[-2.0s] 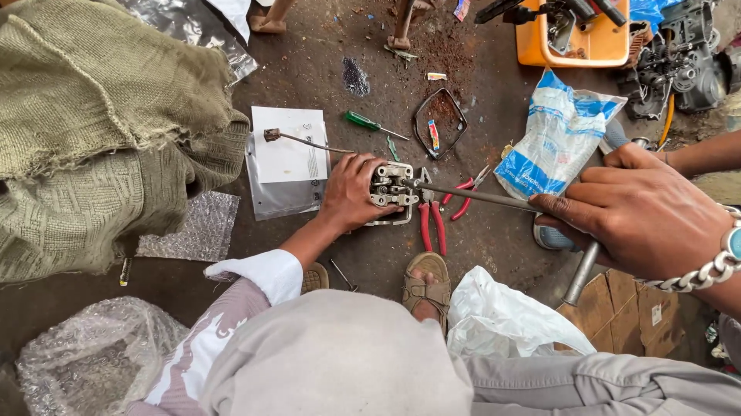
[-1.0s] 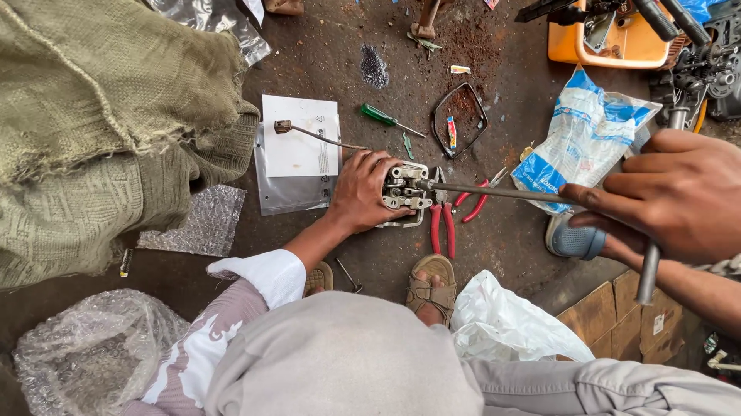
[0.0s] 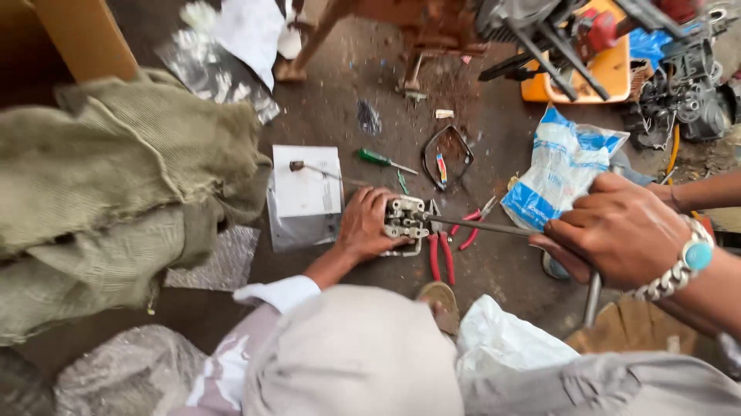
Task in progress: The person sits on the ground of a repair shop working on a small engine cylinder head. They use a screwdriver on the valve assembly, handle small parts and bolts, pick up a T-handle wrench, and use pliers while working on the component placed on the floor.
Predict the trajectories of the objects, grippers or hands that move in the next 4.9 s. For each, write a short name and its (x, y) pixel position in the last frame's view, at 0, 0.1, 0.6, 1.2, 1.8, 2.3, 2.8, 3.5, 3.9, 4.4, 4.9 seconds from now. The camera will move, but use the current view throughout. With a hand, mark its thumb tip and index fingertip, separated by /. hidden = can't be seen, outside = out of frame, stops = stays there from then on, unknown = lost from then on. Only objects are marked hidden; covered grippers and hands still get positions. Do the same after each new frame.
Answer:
metal engine cylinder head: (403, 223) (398, 214) (410, 228) (408, 235) (403, 238) (397, 239) (400, 238) (400, 236) (409, 240) (405, 242) (403, 243)
T-handle socket wrench: (509, 230) (511, 223) (526, 229) (502, 242) stops
left hand: (408, 238)/(394, 191) (408, 240)/(394, 190) (388, 246)/(400, 197) (397, 258)/(383, 232) (398, 245)/(377, 235) (397, 234)/(375, 235) (393, 230)/(376, 234) (402, 238)/(377, 231) (418, 255)/(422, 211) (418, 256)/(413, 220) (419, 256)/(420, 215)
right hand: (548, 240)/(568, 232) (569, 247)/(577, 228) (537, 286)/(530, 261) (443, 229)/(435, 228) (434, 229)/(424, 231) (431, 231)/(421, 232) (446, 232)/(434, 232) (451, 262)/(458, 233) (449, 242)/(447, 232) (447, 248)/(443, 236) (445, 247)/(444, 236)

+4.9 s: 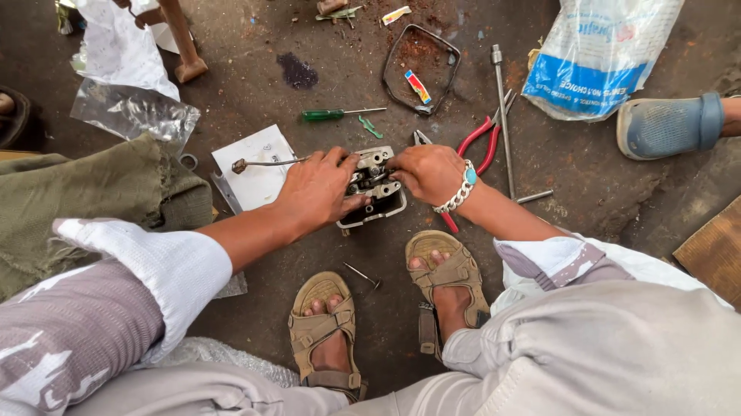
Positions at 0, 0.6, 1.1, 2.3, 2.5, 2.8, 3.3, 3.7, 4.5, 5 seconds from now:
metal engine cylinder head: (368, 187) (369, 169) (369, 169) (355, 180) (357, 185) (360, 172) (363, 172) (363, 171) (361, 173) (368, 173)
T-handle socket wrench: (505, 129) (505, 129) (505, 129) (505, 129) (505, 129) (502, 121) (560, 132) (527, 143) (499, 138) (494, 131)
left hand: (362, 200)/(351, 157) (346, 204)/(331, 150) (336, 205)/(328, 174) (352, 199)/(348, 145) (360, 204)/(354, 143) (355, 199)/(350, 130) (352, 211)/(343, 148) (340, 220)/(327, 164) (341, 222)/(328, 174) (362, 220)/(354, 167)
right hand: (399, 175)/(391, 164) (398, 208)/(393, 201) (379, 209)/(376, 195) (433, 158)/(437, 137) (459, 146)/(468, 130) (504, 165)/(521, 161) (620, 155)/(597, 136) (608, 145)/(604, 128) (570, 137)/(568, 125) (542, 125)/(545, 110)

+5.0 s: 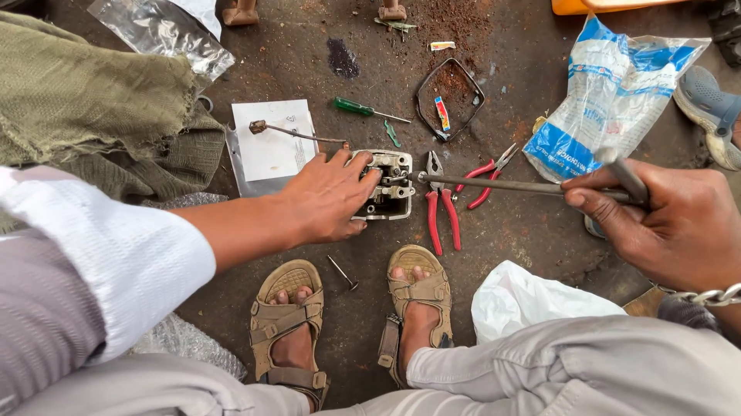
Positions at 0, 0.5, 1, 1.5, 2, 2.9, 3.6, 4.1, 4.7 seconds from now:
T-handle socket wrench: (527, 187) (524, 185) (523, 201) (575, 170) (525, 169) (530, 172) stops
olive green burlap cloth: (102, 116) (102, 116) (102, 116) (102, 116) (102, 116) (102, 116) (43, 185) (130, 212) (214, 239)
left hand: (356, 230)/(365, 175) (354, 199)/(375, 161) (342, 209)/(379, 164) (293, 210)/(316, 162) (275, 212)/(293, 165) (280, 218)/(276, 189) (39, 163)/(88, 119) unknown
right hand: (574, 196)/(577, 183) (572, 209)/(566, 191) (579, 233)/(573, 209) (550, 230)/(543, 215) (476, 233)/(482, 217) (427, 237)/(427, 214) (455, 247)/(432, 219) (360, 254)/(324, 228) (368, 290)/(338, 273)

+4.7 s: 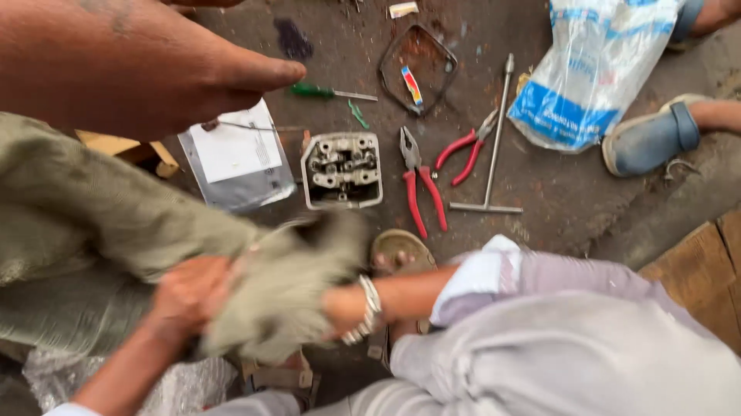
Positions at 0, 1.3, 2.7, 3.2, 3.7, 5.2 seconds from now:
metal engine cylinder head: (343, 171) (361, 188) (364, 154) (362, 155) (362, 155) (360, 148)
olive green burlap cloth: (174, 260) (25, 199) stops
small metal nut: (434, 174) (439, 185) (360, 153) (361, 157) (360, 154) (364, 151)
left hand: (244, 277)/(261, 258) (317, 187)/(386, 182) (335, 200)/(334, 133) (336, 199)/(334, 131) (335, 198)/(336, 130) (333, 196)/(333, 125)
right hand: (329, 290)/(301, 276) (441, 191)/(445, 182) (361, 168)/(360, 158) (358, 166)/(362, 155) (356, 162)/(370, 154) (360, 160)/(370, 146)

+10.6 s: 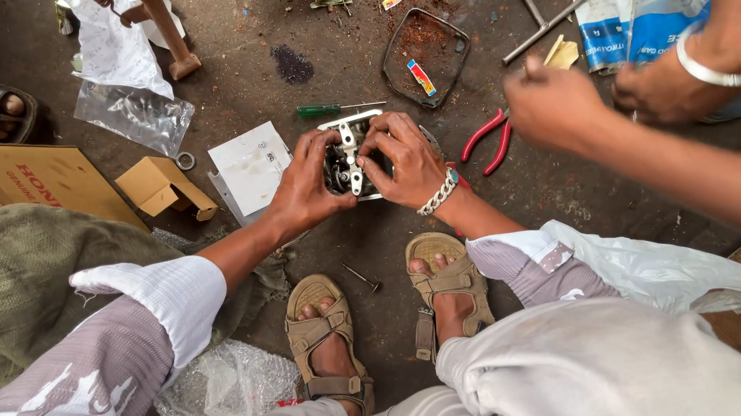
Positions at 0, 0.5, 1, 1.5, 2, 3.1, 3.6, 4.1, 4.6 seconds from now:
metal engine cylinder head: (353, 157) (353, 155) (355, 155) (358, 156) (358, 159) (366, 167) stops
small metal nut: (358, 156) (357, 153) (358, 154) (361, 157) (369, 160) (371, 167) (372, 169) stops
left hand: (351, 199)/(336, 134) (351, 198)/(337, 134) (354, 198)/(337, 134) (356, 199)/(340, 135) (359, 202)/(344, 136) (372, 205)/(354, 131) (375, 211)/(353, 128) (371, 216)/(356, 135) (370, 214)/(356, 136)
right hand: (361, 160)/(368, 151) (359, 159)/(366, 150) (360, 160)/(367, 152) (364, 161)/(370, 154) (375, 165)/(375, 158) (373, 174)/(376, 166) (377, 177)/(379, 166) stops

